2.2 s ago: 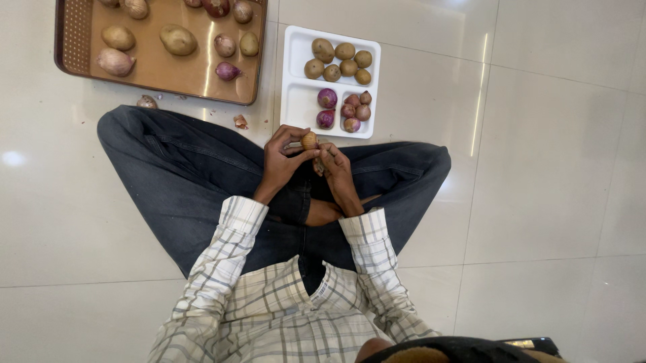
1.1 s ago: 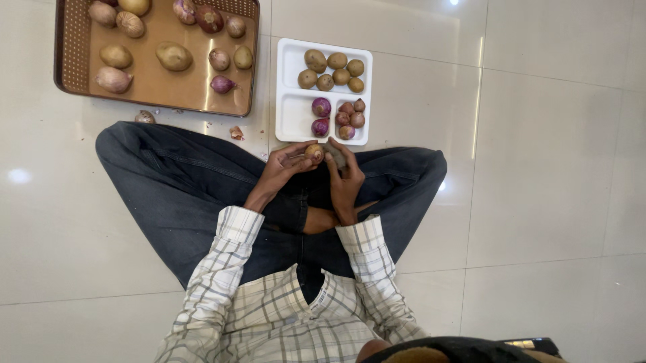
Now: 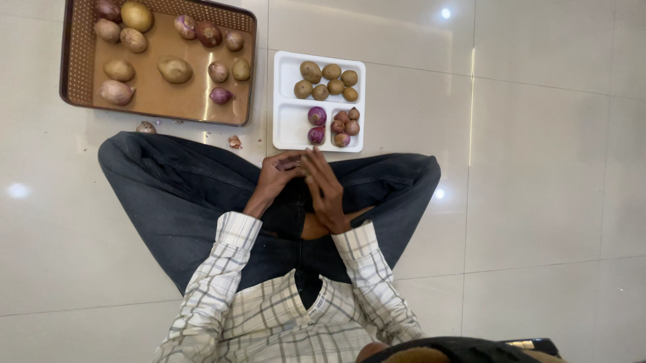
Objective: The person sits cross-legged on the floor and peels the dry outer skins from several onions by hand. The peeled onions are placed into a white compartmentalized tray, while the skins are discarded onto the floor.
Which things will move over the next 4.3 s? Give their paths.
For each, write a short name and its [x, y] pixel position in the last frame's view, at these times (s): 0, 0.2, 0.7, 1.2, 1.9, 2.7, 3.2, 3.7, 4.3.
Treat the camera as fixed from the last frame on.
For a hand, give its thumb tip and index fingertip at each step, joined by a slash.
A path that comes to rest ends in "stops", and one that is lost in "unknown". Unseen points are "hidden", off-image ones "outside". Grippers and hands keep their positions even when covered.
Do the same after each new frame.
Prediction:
small tan onion: [310, 166] [310, 167] [303, 160] [303, 157] [299, 155] [303, 158] [304, 159] [305, 157] hidden
small grey cloth: [323, 169] [321, 170] [307, 165] [306, 162] [304, 157] [309, 167] hidden hidden hidden
right hand: [309, 174]/[304, 156] [319, 166]/[316, 148] [309, 174]/[310, 151] [315, 177]/[308, 155] [306, 176]/[306, 155] [306, 173]/[306, 160] [311, 170]/[311, 162] [312, 173]/[311, 166] [305, 172]/[303, 153]

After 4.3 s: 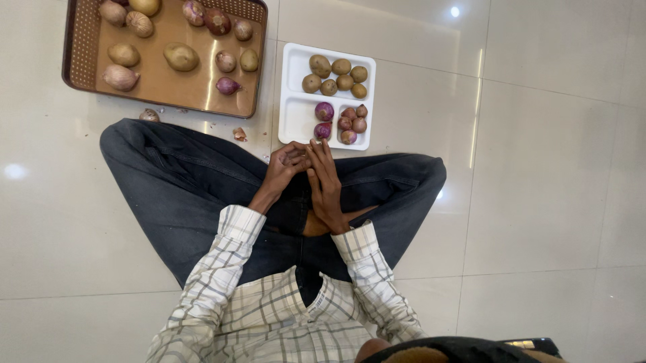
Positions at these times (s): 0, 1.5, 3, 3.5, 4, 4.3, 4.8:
small grey cloth: hidden [336, 158] [320, 153] [315, 150] [321, 165] [317, 162] [319, 169]
left hand: [313, 163]/[313, 152] [312, 163]/[314, 143] [308, 157]/[306, 151] [304, 153]/[309, 147] [310, 165]/[312, 149] [305, 159]/[308, 149] [307, 167]/[305, 145]
right hand: [310, 167]/[308, 147] [331, 162]/[340, 141] [322, 160]/[325, 146] [317, 161]/[320, 147] [319, 162]/[323, 149] [317, 166]/[318, 156] [317, 164]/[319, 154]

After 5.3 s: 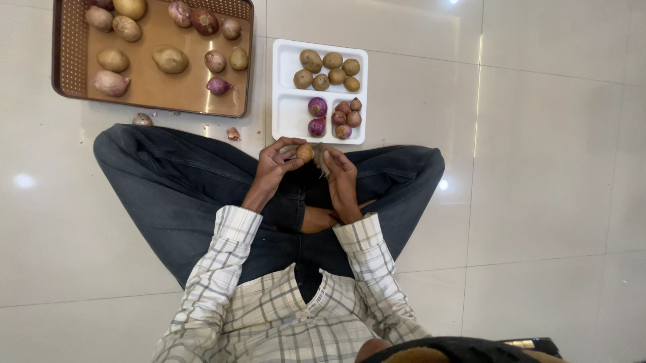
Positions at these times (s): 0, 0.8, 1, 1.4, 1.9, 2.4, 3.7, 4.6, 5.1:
small grey cloth: [321, 158] [315, 162] [309, 157] [312, 159] [313, 160] [311, 159] [313, 148] [311, 153] [312, 157]
left hand: [305, 162]/[303, 143] [294, 150]/[305, 137] [293, 149]/[303, 136] [295, 149]/[301, 136] [301, 153]/[300, 140] [299, 154]/[295, 139] [299, 157]/[299, 140] [301, 156]/[303, 134] [304, 162]/[301, 135]
right hand: [327, 155]/[323, 147] [312, 157]/[316, 148] [307, 161]/[310, 151] [310, 160]/[313, 150] [312, 158]/[316, 150] [310, 159]/[312, 152] [314, 156]/[317, 147] [308, 162]/[312, 152] [307, 165]/[311, 156]

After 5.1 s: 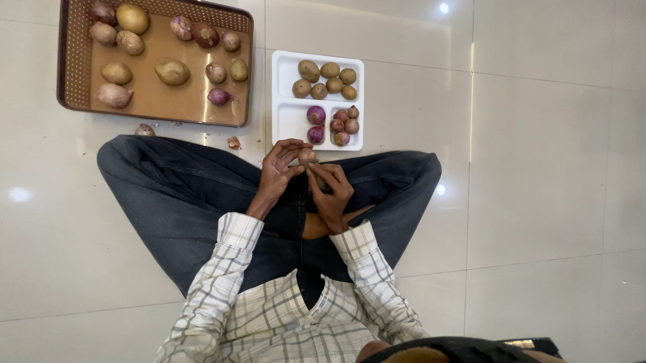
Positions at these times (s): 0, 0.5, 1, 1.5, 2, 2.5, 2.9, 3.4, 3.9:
small grey cloth: [314, 164] [331, 169] [320, 168] [321, 168] [332, 155] [313, 160] [312, 154] stops
left hand: [305, 170]/[302, 143] [305, 173]/[319, 146] [305, 168]/[302, 132] [310, 165]/[300, 149] [300, 158]/[302, 145] [303, 159]/[309, 152] stops
right hand: [309, 172]/[312, 163] [322, 164]/[327, 154] [322, 162]/[320, 154] [320, 167]/[323, 157] [329, 160]/[334, 149] [317, 164]/[317, 151] [315, 164]/[317, 148] [314, 167]/[312, 156] [316, 166]/[313, 154]

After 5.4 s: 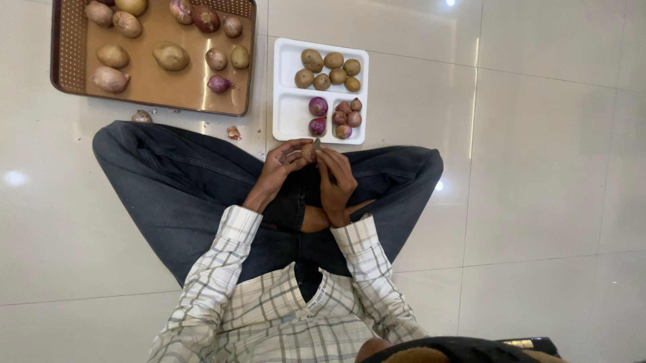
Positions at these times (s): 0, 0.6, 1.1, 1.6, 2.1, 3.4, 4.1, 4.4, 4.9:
small tan onion: [309, 152] [310, 154] [313, 155] [311, 155] [311, 154] [303, 150] [304, 147] [302, 145] [291, 161]
small grey cloth: [316, 148] [320, 156] [326, 159] [326, 160] [326, 157] [303, 145] [309, 146] [326, 153] [319, 153]
left hand: [309, 162]/[311, 143] [309, 164]/[312, 145] [309, 164]/[312, 146] [309, 164]/[312, 145] [310, 161]/[313, 145] [303, 155]/[304, 136] [301, 153]/[304, 136] [296, 147]/[302, 134] [309, 156]/[308, 157]
right hand: [319, 159]/[320, 150] [324, 154]/[324, 145] [320, 157]/[324, 145] [320, 158]/[324, 146] [321, 158]/[325, 152] [307, 163]/[307, 148] [315, 161]/[315, 147] [339, 151]/[339, 135] [334, 153]/[330, 141]

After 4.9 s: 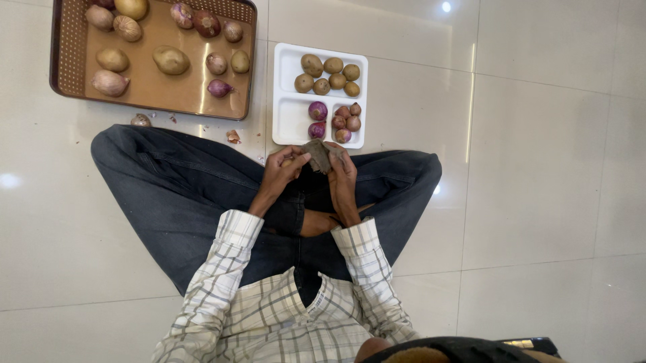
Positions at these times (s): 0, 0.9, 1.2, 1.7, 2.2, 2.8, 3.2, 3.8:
small tan onion: [289, 163] [287, 162] [287, 161] [281, 160] [293, 170] [291, 176] [292, 177] [299, 158]
small grey cloth: [317, 155] [312, 154] [307, 154] [314, 159] [319, 162] [308, 159] [318, 159] [331, 157]
left hand: [307, 158]/[306, 159] [308, 157]/[307, 155] [307, 156]/[306, 157] [301, 152]/[303, 144] [317, 172]/[313, 167] [304, 158]/[312, 162] [306, 160]/[312, 159] [300, 153]/[312, 142]
right hand: [332, 155]/[328, 143] [318, 159]/[318, 143] [316, 158]/[312, 144] [323, 158]/[320, 149] [328, 154]/[321, 152] [315, 165]/[310, 148] [321, 161]/[324, 142] [326, 158]/[330, 144]

